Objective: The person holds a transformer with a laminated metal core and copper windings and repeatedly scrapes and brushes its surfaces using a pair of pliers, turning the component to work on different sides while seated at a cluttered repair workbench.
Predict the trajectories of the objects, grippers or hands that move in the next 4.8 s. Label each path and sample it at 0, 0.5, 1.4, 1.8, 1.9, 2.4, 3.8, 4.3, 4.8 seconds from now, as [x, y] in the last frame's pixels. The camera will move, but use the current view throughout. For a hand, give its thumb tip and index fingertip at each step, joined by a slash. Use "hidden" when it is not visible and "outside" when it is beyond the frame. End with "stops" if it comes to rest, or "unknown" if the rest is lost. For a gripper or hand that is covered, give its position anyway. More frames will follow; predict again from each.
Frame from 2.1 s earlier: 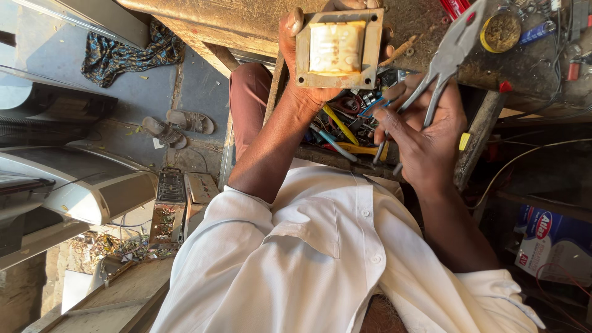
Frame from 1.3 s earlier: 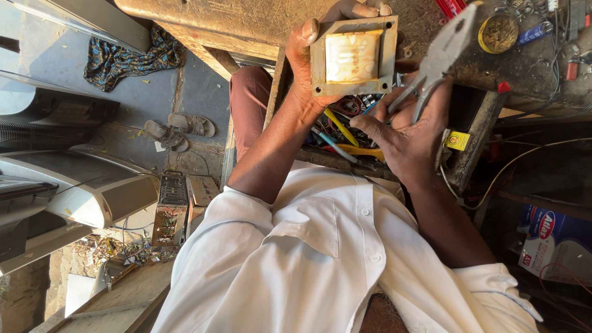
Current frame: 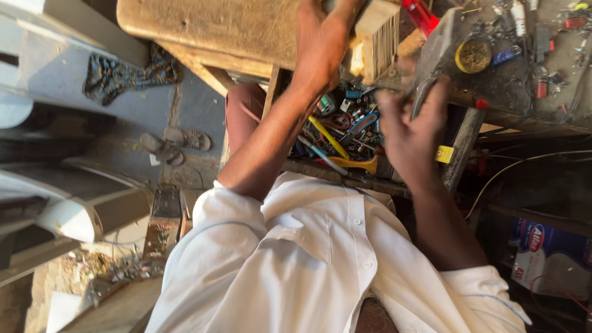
laminated-core transformer: [375, 42] [365, 27] [365, 25] [364, 27] [358, 26] [342, 32] [324, 21] [283, 23] [336, 34]
steel pliers: [431, 65] [427, 88] [388, 104] [384, 106] [399, 105] [426, 103] [469, 125] [527, 18] [433, 97]
thin metal lamination strip: hidden hidden hidden hidden hidden hidden [387, 72] outside outside
left hand: outside outside outside outside outside outside outside outside [311, 6]/outside
right hand: [383, 101]/[413, 75] [411, 125]/[435, 100] [390, 134]/[406, 106] [390, 134]/[405, 104] [394, 136]/[414, 108] [401, 133]/[432, 106] [426, 93]/[451, 98] [474, 14]/[510, 7] [424, 102]/[418, 83]

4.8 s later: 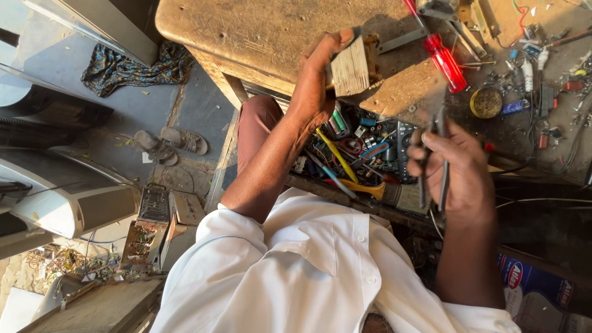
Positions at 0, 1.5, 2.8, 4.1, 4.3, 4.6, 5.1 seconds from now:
laminated-core transformer: [354, 67] [372, 76] [378, 78] [374, 79] [378, 79] [379, 82] [360, 72]
steel pliers: [437, 134] [393, 138] [414, 152] [475, 221] [418, 137] [399, 132] [434, 151]
left hand: [336, 39]/[353, 31] [375, 60]/[365, 37] [379, 61]/[369, 39] [372, 59]/[367, 41] [377, 60]/[367, 46] [371, 55]/[371, 46] [333, 43]/[371, 45]
right hand: [428, 138]/[424, 120] [393, 168]/[384, 167] [389, 171]/[386, 167] [411, 173]/[405, 170] [400, 162]/[392, 166] [396, 161]/[389, 165] [410, 170]/[402, 167]

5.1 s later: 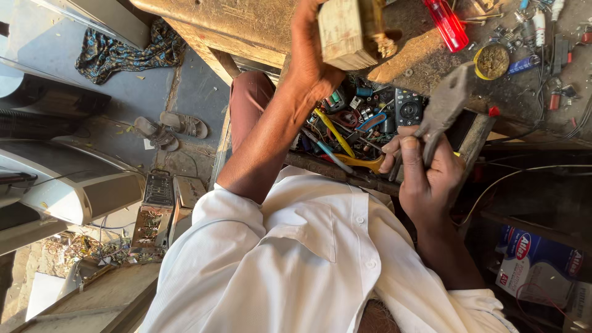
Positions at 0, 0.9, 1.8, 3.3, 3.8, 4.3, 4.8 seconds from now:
laminated-core transformer: [353, 32] [345, 34] [382, 43] [376, 49] [378, 57] [372, 53] [378, 51]
steel pliers: [438, 116] [409, 113] [496, 212] [427, 113] [474, 177] [484, 180] [388, 115]
left hand: [320, 1]/outside [297, 3]/[375, 2] [367, 8]/[385, 12] [380, 25]/outside [380, 32]/[373, 9] [377, 34]/[369, 13] [382, 31]/[370, 7]
right hand: [411, 140]/[402, 136] [390, 137]/[382, 135] [428, 164]/[425, 157] [407, 142]/[399, 147] [419, 151]/[402, 150] [414, 159]/[403, 157] [392, 155]/[388, 155]

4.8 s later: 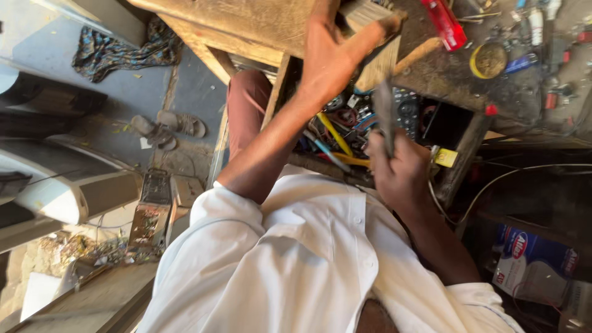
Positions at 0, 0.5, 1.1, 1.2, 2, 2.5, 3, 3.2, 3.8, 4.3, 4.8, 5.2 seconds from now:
laminated-core transformer: [375, 46] [376, 46] [371, 42] [373, 37] [375, 47] [366, 41] [372, 44] [351, 32] [347, 51] [351, 67] [337, 49] [319, 30]
steel pliers: [385, 111] [474, 184] [476, 192] [396, 98] [449, 187] [459, 140] [408, 99] [486, 129] [465, 66] [440, 63] [435, 97] [516, 37]
thin metal lamination strip: hidden hidden hidden hidden hidden hidden hidden hidden hidden hidden [370, 102] [408, 7]
left hand: [379, 26]/[367, 2] [375, 12]/outside [368, 10]/outside [370, 14]/outside [375, 14]/outside [357, 7]/[359, 2] [355, 10]/[362, 2] outside [303, 12]/[378, 13] [309, 22]/[378, 29] [292, 22]/[335, 14] [271, 3]/outside
right hand: [389, 151]/[386, 152] [412, 143]/[399, 144] [407, 144]/[392, 148] [393, 140]/[384, 146] [395, 147]/[383, 145] [409, 137]/[399, 139] [399, 132]/[393, 132] [432, 129]/[425, 128] [390, 103]/[410, 85] [390, 103]/[400, 89] [388, 138]/[400, 120] [448, 63]/[469, 57]

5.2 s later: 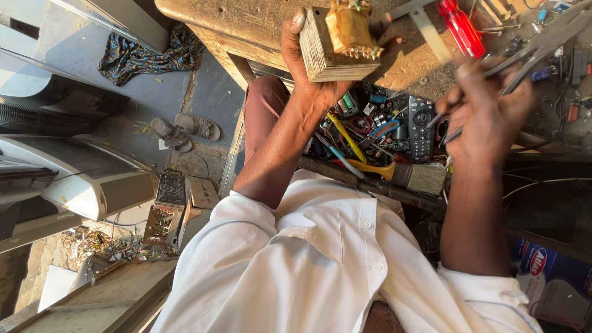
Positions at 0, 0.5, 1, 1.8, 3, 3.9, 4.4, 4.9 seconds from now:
laminated-core transformer: [339, 42] [360, 55] [403, 51] [392, 45] [385, 56] [387, 67] stops
steel pliers: [532, 51] [457, 65] [466, 65] [448, 24] [506, 128] [430, 106] [516, 205] [466, 133]
left hand: [294, 16]/[360, 3] [314, 23]/[389, 16] [362, 19]/[399, 27] [408, 93]/[356, 7] [377, 80]/[370, 37] [381, 93]/[368, 52] [381, 86]/[369, 55] [382, 80]/[366, 52]
right hand: [463, 75]/[484, 69] [379, 107]/[413, 85] [395, 87]/[431, 71] [407, 43]/[417, 57] [459, 133]/[453, 120] [432, 144]/[423, 141] [457, 148]/[445, 143] [428, 150]/[419, 150]

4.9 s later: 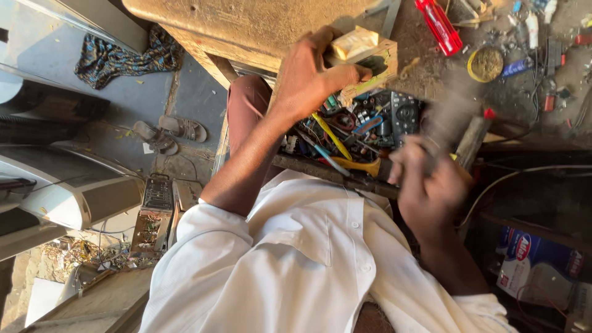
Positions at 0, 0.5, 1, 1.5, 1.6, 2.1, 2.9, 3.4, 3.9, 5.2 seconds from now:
laminated-core transformer: [364, 60] [373, 43] [381, 23] [364, 20] [365, 20] [378, 52] [379, 66] [383, 68] [377, 65] [379, 58]
steel pliers: [446, 125] [441, 95] [432, 87] [424, 83] [423, 81] [401, 88] [505, 175] [414, 98] [514, 218] [463, 158]
left hand: [362, 75]/[345, 47] [365, 46]/[347, 47] [357, 40]/[391, 8] [364, 83]/outside [369, 79]/outside [388, 82]/[368, 4] [383, 80]/[376, 23] [375, 73]/[371, 21] [385, 72]/[374, 15] [388, 70]/[371, 7]
right hand: [409, 144]/[401, 144] [410, 124]/[403, 124] [406, 119]/[397, 125] [397, 132]/[398, 116] [397, 134]/[399, 114] [398, 132]/[393, 132] [427, 152]/[417, 154] [398, 141]/[395, 146] [426, 158]/[420, 149] [416, 152]/[400, 154]

